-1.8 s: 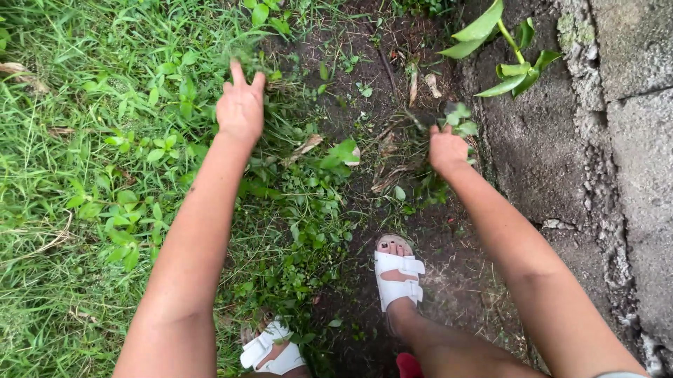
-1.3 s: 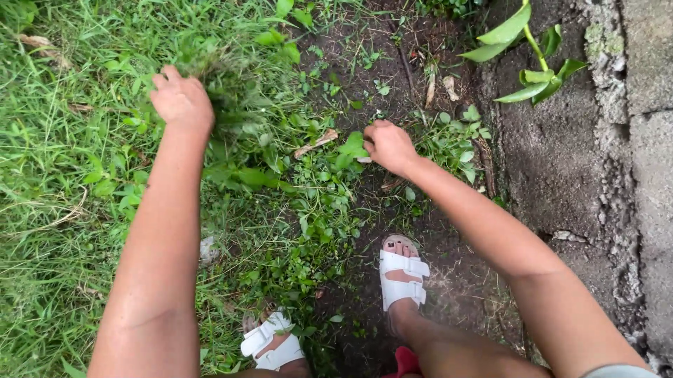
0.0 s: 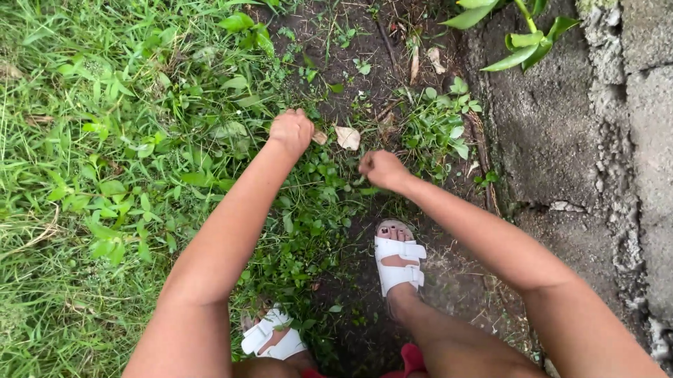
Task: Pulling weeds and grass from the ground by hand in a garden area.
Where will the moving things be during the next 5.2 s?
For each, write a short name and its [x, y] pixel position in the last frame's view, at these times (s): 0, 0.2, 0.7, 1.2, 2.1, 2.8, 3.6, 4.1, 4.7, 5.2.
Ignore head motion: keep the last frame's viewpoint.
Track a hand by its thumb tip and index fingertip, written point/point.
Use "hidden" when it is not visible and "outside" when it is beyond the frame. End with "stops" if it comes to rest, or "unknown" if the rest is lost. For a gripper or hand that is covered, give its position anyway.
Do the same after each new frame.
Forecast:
bunch of long broad-leaved weeds: [289, 158] [290, 152] [292, 148] [295, 151] [290, 164] [286, 162] [285, 176] [297, 191] [306, 194] [322, 197]
dry brown leaf strip: [319, 138] [319, 138] [319, 138] [319, 138] [319, 138] [319, 138] [319, 138] [319, 138] [319, 138] [325, 220]
left hand: [307, 130]/[298, 132] [307, 132]/[300, 133] [306, 166]/[302, 133] [292, 132]/[286, 136] [292, 146]/[292, 152] [296, 148]/[293, 151] [302, 163]/[299, 167] [302, 188]/[305, 182] [306, 198]/[315, 175] [319, 209]/[317, 191]
right hand: [360, 169]/[363, 172] [350, 134]/[349, 134] [335, 135]/[340, 135] [355, 201]/[350, 201] [312, 132]/[320, 131] [340, 146]/[341, 134] [327, 143]/[335, 143] [301, 154]/[320, 154] [329, 157]/[335, 165] [336, 155]/[333, 160]

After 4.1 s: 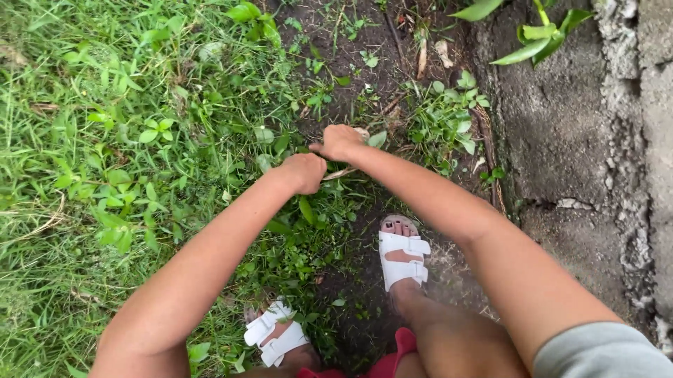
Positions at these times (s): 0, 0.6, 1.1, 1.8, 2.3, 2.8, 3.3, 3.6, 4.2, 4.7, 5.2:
bunch of long broad-leaved weeds: [305, 187] [315, 190] [330, 194] [342, 186] [222, 94] [246, 104] [247, 94] [243, 84] [214, 90] [212, 83] [207, 95]
dry brown leaf strip: [339, 173] [339, 173] [337, 217] [354, 219] [347, 198] stops
left hand: [310, 185]/[313, 178] [314, 195]/[323, 171] [327, 206]/[325, 187] [336, 176]/[339, 165] [223, 94]/[218, 58] [325, 108]/[327, 95] [311, 95]/[308, 76] [299, 98]/[300, 88] [272, 129]/[269, 130] [295, 105]/[296, 96] [273, 105]/[273, 97]
right hand: [309, 150]/[328, 150] [338, 154]/[344, 162] [345, 151]/[341, 157] [368, 131]/[358, 143] [343, 128]/[336, 120] [326, 111]/[316, 99] [329, 101]/[330, 101] [331, 115]/[331, 116] [342, 159]/[331, 161] [344, 136]/[348, 129] [300, 87]/[317, 105]

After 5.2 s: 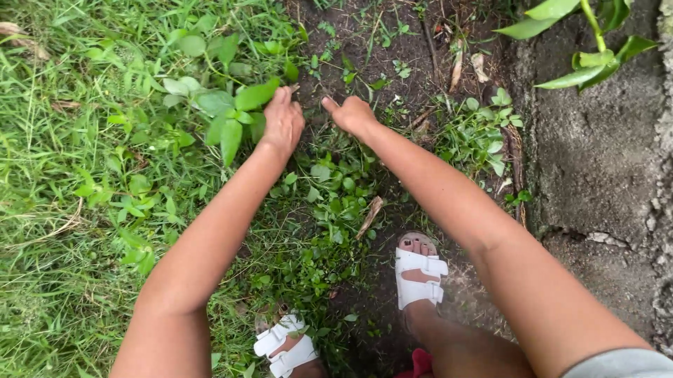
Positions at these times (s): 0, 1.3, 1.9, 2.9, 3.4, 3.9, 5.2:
bunch of long broad-leaved weeds: [226, 100] [181, 114] [179, 99] [177, 102] [176, 101] [212, 87] [205, 90]
left hand: [294, 114]/[294, 105] [255, 149]/[250, 147] [263, 131]/[251, 131] [259, 134]/[248, 132] [262, 125]/[260, 120] [304, 85]/[319, 62] [295, 107]/[287, 114]
right hand: [324, 98]/[340, 116] [321, 159]/[330, 161] [419, 157]/[412, 145] [447, 131]/[452, 133] [363, 84]/[337, 61] [392, 52]/[390, 51] [414, 87]/[410, 87]

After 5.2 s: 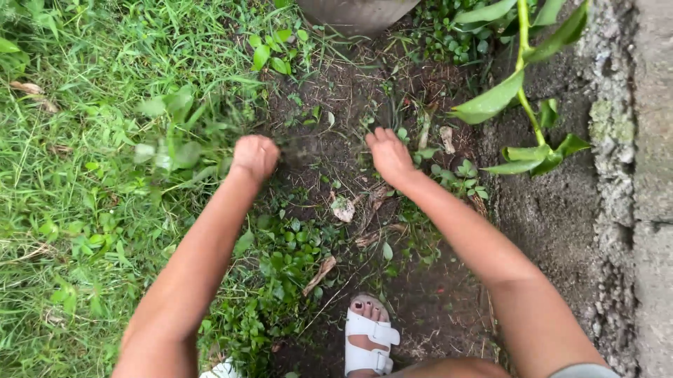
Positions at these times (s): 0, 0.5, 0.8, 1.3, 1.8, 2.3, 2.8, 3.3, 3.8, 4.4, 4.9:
bunch of long broad-leaved weeds: [184, 136] [129, 157] [95, 131] [163, 82] [205, 65] [223, 73] [201, 58] [238, 50] [234, 40] [231, 108] [227, 129]
handful of leafy weed sprigs: hidden hidden hidden hidden [318, 48] [328, 119] [344, 193] [375, 276] [286, 260] [310, 228] [284, 249]
left hand: [265, 156]/[260, 161] [216, 160]/[211, 165] [207, 134]/[196, 144] [246, 100]/[245, 100] [270, 87]/[280, 82] [274, 82]/[292, 62] [262, 83]/[259, 82] [285, 114]/[295, 92] [291, 95]/[297, 107] [303, 163]/[298, 158] [305, 191]/[292, 179]
right hand: [376, 149]/[373, 148] [399, 108]/[402, 98] [399, 120]/[395, 115] [321, 149]/[327, 142] [303, 82]/[303, 51] [300, 98]/[300, 97] [342, 175]/[344, 184] [403, 263]/[402, 256] [304, 252]/[300, 213] [321, 212]/[323, 211] [302, 237]/[295, 232]

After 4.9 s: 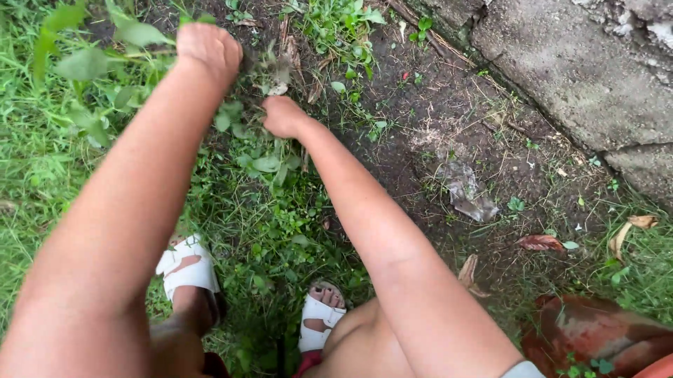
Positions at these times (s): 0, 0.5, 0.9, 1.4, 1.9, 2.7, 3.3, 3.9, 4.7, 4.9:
bunch of long broad-leaved weeds: [110, 63] [121, 112] [207, 200] [197, 213] [200, 212] [221, 200] [230, 197] [230, 194] [223, 211] [223, 210]
handful of leafy weed sprigs: [268, 147] [331, 137] [289, 147] [279, 139] [332, 186] [305, 140] [310, 132] [375, 159] [304, 144] [309, 141]
left hand: [224, 72]/[205, 71] [209, 77]/[210, 91] [201, 154]/[188, 158] [214, 170]/[203, 165] [226, 164]/[218, 158] [276, 164]/[254, 142] [276, 168]/[260, 156] [259, 169]/[251, 158] [238, 176]/[233, 169] [240, 176]/[234, 168]
right hand: [271, 124]/[263, 128] [326, 116]/[329, 120] [282, 151]/[287, 150] [274, 149]/[265, 130] [326, 178]/[323, 172] [286, 130]/[281, 104] [290, 120]/[291, 121] [377, 150]/[381, 151] [270, 162]/[254, 144] [278, 154]/[266, 142]

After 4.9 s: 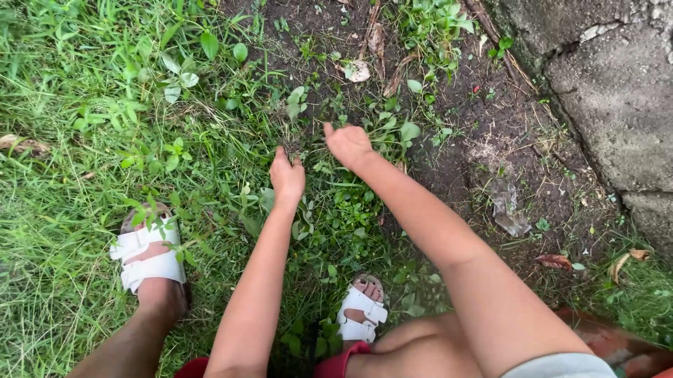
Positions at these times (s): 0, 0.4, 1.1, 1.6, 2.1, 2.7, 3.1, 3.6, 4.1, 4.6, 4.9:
bunch of long broad-leaved weeds: [276, 194] [278, 173] [288, 183] [281, 192] [284, 192] [277, 196] [274, 198] [276, 195] [269, 198] [270, 199] [265, 202]
handful of leafy weed sprigs: [379, 139] [390, 129] [418, 132] [398, 138] [391, 155] [385, 153] [429, 156] [430, 130] hidden hidden hidden
left hand: [301, 162]/[293, 151] [304, 136]/[288, 122] [348, 164]/[327, 151] [318, 163]/[312, 152] [323, 166]/[316, 157] [320, 164]/[313, 155] [317, 161]/[308, 151] [315, 158]/[305, 147] [311, 161]/[301, 152] [308, 160]/[298, 151] [298, 160]/[286, 150]
right hand: [343, 146]/[331, 131] [383, 146]/[376, 142] [404, 148]/[401, 143] [380, 167]/[352, 143] [374, 175]/[373, 179] [379, 167]/[369, 165] [403, 151]/[412, 148] [403, 133]/[391, 116] [339, 148]/[341, 135] [353, 153]/[357, 154] [369, 165]/[373, 166]

